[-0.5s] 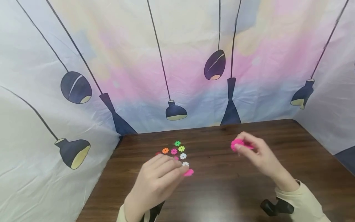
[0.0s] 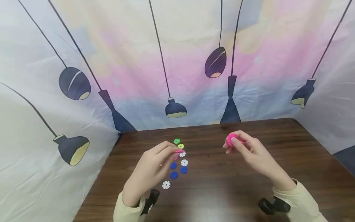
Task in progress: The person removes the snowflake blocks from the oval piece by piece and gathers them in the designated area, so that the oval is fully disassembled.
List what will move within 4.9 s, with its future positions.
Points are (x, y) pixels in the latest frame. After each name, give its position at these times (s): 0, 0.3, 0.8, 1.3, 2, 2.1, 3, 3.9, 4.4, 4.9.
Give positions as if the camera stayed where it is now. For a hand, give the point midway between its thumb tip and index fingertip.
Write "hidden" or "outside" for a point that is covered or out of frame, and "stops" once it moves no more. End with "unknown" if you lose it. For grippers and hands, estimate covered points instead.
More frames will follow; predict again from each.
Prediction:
pink snowflake block: (179, 152) (183, 160) (183, 178) (184, 180) stops
pink snowflake block: (232, 139) (235, 136) (231, 141) (227, 145) (220, 142) (218, 143) (208, 154) (208, 163) (211, 174) (190, 163)
pink snowflake block: (244, 145) (243, 144) (240, 143) (236, 149) (228, 146) (227, 147) (217, 153) (216, 160) (218, 171) (258, 149)
left hand: (176, 156) (179, 164) (179, 178) (179, 179) (185, 165) (188, 159) (202, 156) (204, 163) (202, 172) unknown
right hand: (225, 143) (228, 135) (227, 140) (221, 147) (215, 143) (214, 145) (209, 161) (211, 168) (213, 178) (247, 157)

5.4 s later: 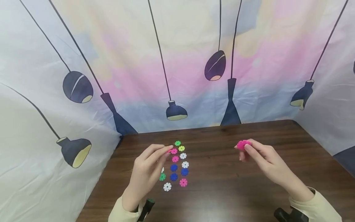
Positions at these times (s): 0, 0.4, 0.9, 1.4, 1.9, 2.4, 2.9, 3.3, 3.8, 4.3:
pink snowflake block: (171, 150) (194, 157) stops
pink snowflake block: (243, 145) (232, 153) (225, 160) (223, 167) (216, 170) (213, 168) (203, 170) (195, 175) stops
left hand: (168, 153) (191, 160) (193, 158) (190, 157) (190, 157) (180, 151) (170, 147) (169, 148) (169, 149) (170, 151)
right hand: (237, 151) (228, 157) (224, 166) (221, 173) (214, 175) (211, 170) (200, 172) (192, 177) (193, 175) (197, 174)

